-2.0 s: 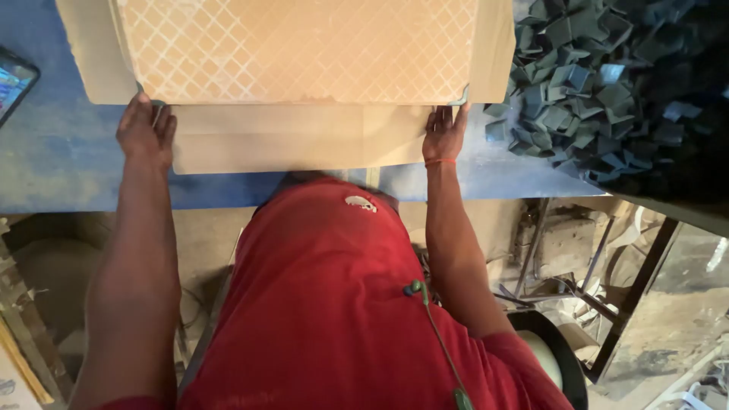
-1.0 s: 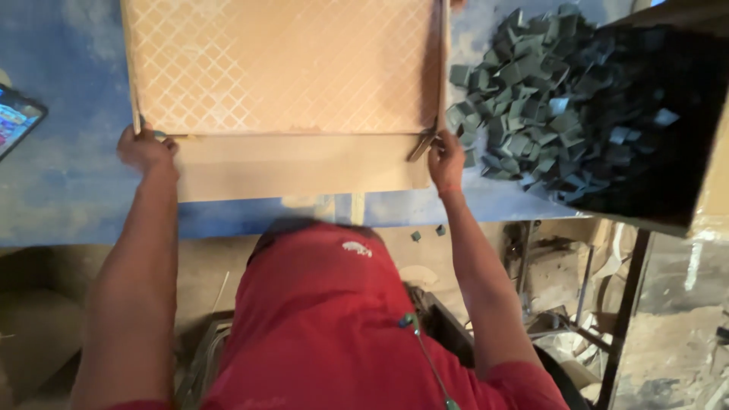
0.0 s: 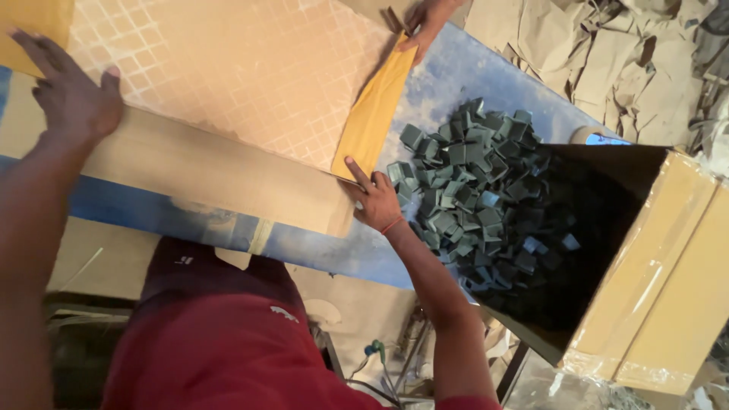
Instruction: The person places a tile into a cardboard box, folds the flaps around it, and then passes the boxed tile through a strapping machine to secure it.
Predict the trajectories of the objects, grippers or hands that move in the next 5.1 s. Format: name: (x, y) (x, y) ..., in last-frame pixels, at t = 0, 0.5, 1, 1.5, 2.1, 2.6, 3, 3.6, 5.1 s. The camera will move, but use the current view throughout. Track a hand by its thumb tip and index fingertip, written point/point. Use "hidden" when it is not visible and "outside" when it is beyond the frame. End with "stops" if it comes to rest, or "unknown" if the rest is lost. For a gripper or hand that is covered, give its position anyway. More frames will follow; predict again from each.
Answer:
yellow cardboard box: (211, 85) (236, 45) (233, 33) (246, 51) (239, 54) (244, 64) (210, 132) (221, 336) outside
grid-backed tile stack: (222, 68) (222, 68) (222, 68) (256, 27) (251, 29) (254, 46) (228, 145) outside outside
left hand: (110, 77)/(29, 40) (105, 147)/(74, 54) (92, 81)/outside outside outside outside outside (257, 241)/(267, 217) outside
right hand: (360, 208)/(341, 181) (351, 185)/(352, 173) (347, 154)/(388, 141) (350, 152)/(368, 140) (348, 150)/(366, 143) (348, 155)/(365, 142) (307, 226)/(331, 217) outside outside

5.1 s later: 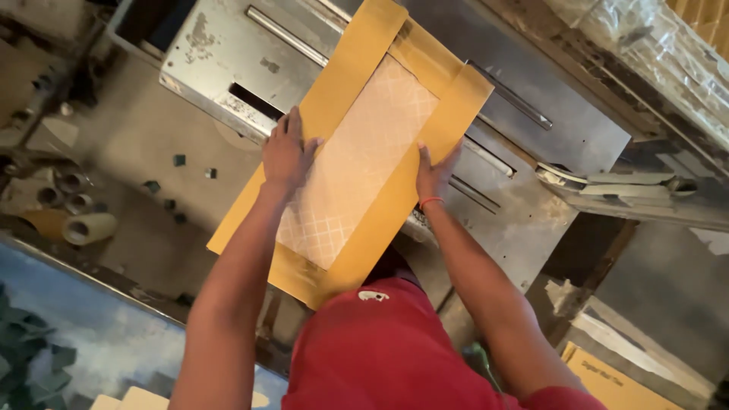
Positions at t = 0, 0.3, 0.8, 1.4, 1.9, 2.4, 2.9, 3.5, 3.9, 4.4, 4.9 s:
yellow cardboard box: (353, 159) (357, 160) (353, 168) (351, 165) (373, 128) (397, 84) (397, 89) (402, 71) (407, 63) (350, 96) hidden
grid-backed tile stack: (355, 162) (357, 162) (354, 170) (351, 167) (376, 127) (400, 85) (402, 86) (406, 71) (407, 61) (364, 104) hidden
left hand: (320, 142)/(293, 106) (319, 141)/(292, 104) (319, 144)/(292, 108) (237, 241)/(233, 238) (240, 203)/(253, 188) (289, 141)/(307, 151) (301, 140)/(311, 148) (304, 153)/(305, 144) (284, 250)/(278, 249) (229, 322)/(234, 317) (171, 379)/(185, 370)
right hand: (421, 145)/(462, 136) (419, 145)/(460, 136) (418, 144)/(458, 133) (397, 187)/(433, 174) (411, 156)/(449, 145) (437, 106)/(476, 94) (403, 170)/(437, 156) (415, 166)/(449, 158) (420, 141)/(454, 129) (320, 191)/(318, 170) (73, 369)/(21, 402)

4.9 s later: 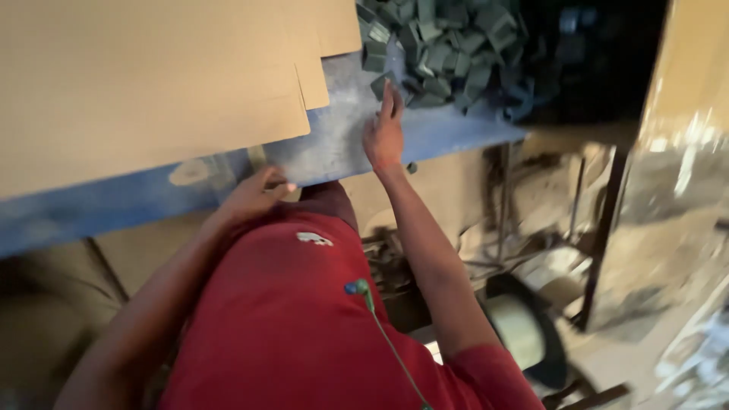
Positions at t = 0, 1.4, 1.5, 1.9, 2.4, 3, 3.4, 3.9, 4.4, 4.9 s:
dark plastic corner protector: hidden (400, 80) (400, 74) (267, 102) (175, 151) (153, 221) (161, 209) (170, 186) (114, 171) outside
dark plastic corner protector: hidden (386, 90) (385, 88) (294, 133) (196, 192) (209, 234) (261, 218) (299, 146) (306, 118) (327, 70)
left hand: (290, 187)/(283, 175) (232, 187)/(221, 173) (236, 186)/(223, 173) (225, 167)/(233, 150) (159, 149)/(173, 140) (152, 230)/(176, 214) (171, 225)/(160, 177) (149, 186)/(166, 169) (101, 169)/(105, 150) outside
right hand: (370, 118)/(389, 81) (399, 79)/(401, 73) (398, 73)/(398, 65) (292, 124)/(279, 108) (189, 187)/(178, 182) (230, 255)/(203, 225) (269, 230)/(260, 214) (296, 148)/(301, 135) (306, 121)/(315, 117) (333, 70)/(335, 64)

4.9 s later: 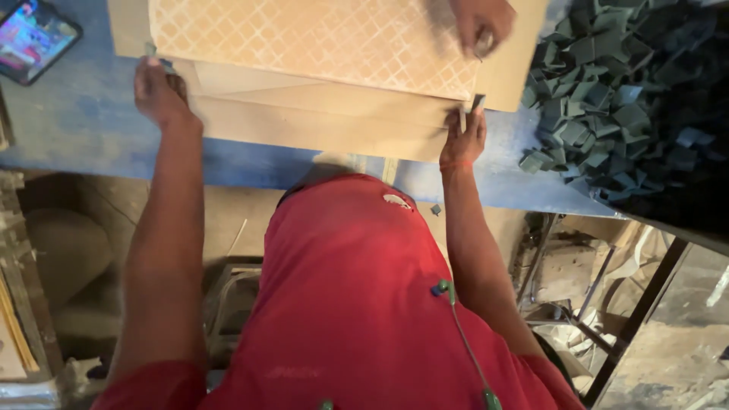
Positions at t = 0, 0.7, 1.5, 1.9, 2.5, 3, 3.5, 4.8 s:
yellow cardboard box: (319, 57) (319, 57) (319, 57) (319, 57) (329, 53) (315, 32) (306, 9) (331, 42)
left hand: (151, 61)/(150, 55) (161, 54)/(159, 47) (154, 55)/(155, 49) (151, 57)/(154, 47) (163, 52)/(152, 59) (173, 37)/(163, 19) (215, 59)/(152, 28) (266, 49)/(185, 28)
right hand: (479, 112)/(477, 107) (477, 102)/(474, 95) (473, 111)/(468, 106) (474, 107)/(465, 101) (478, 98)/(491, 104) (468, 100)/(484, 83) (452, 109)/(455, 76) (454, 129)/(439, 104)

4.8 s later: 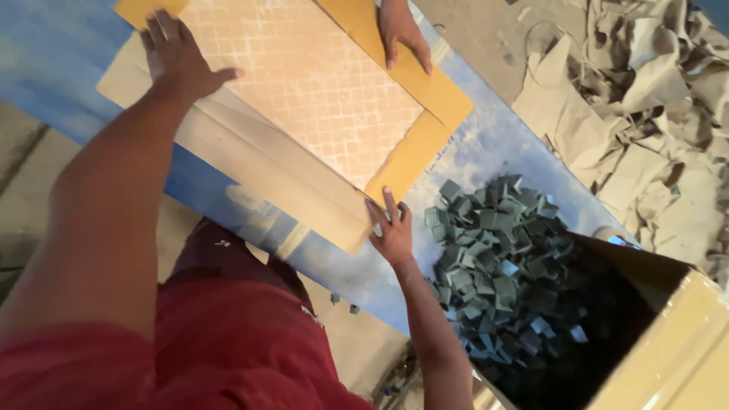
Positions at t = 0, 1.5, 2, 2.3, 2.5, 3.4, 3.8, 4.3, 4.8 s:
yellow cardboard box: (290, 97) (316, 79) (207, 258) outside outside outside outside outside outside
grid-backed tile stack: (308, 80) (332, 81) (207, 293) outside outside outside outside outside outside
left hand: (239, 74)/(172, 13) outside (203, 69)/(186, 67) (278, 234)/(280, 222) (280, 323)/(283, 305) outside outside outside outside
right hand: (371, 228)/(367, 200) (367, 196)/(397, 192) (212, 378)/(252, 368) outside outside outside outside outside outside

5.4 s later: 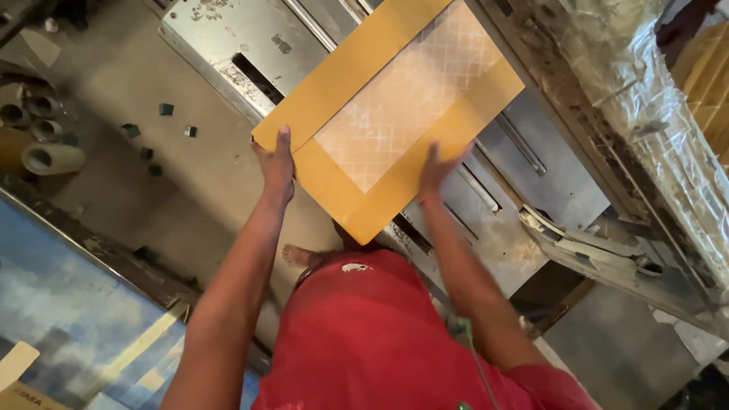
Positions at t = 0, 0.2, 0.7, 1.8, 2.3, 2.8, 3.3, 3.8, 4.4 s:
yellow cardboard box: (404, 97) (400, 96) (394, 99) (378, 109) (308, 126) hidden hidden hidden hidden
grid-backed tile stack: (407, 97) (402, 96) (393, 102) (384, 109) (324, 140) hidden hidden hidden hidden
left hand: (284, 128)/(269, 124) (287, 129)/(254, 127) (287, 127)/(265, 121) (231, 261)/(215, 252) (156, 295)/(156, 285) (51, 329)/(69, 323) (62, 325)/(85, 326) (122, 348)/(118, 349) outside
right hand: (434, 139)/(475, 135) (407, 168)/(447, 167) (410, 163)/(451, 164) (410, 155)/(444, 156) (197, 198)/(201, 181) outside outside outside outside

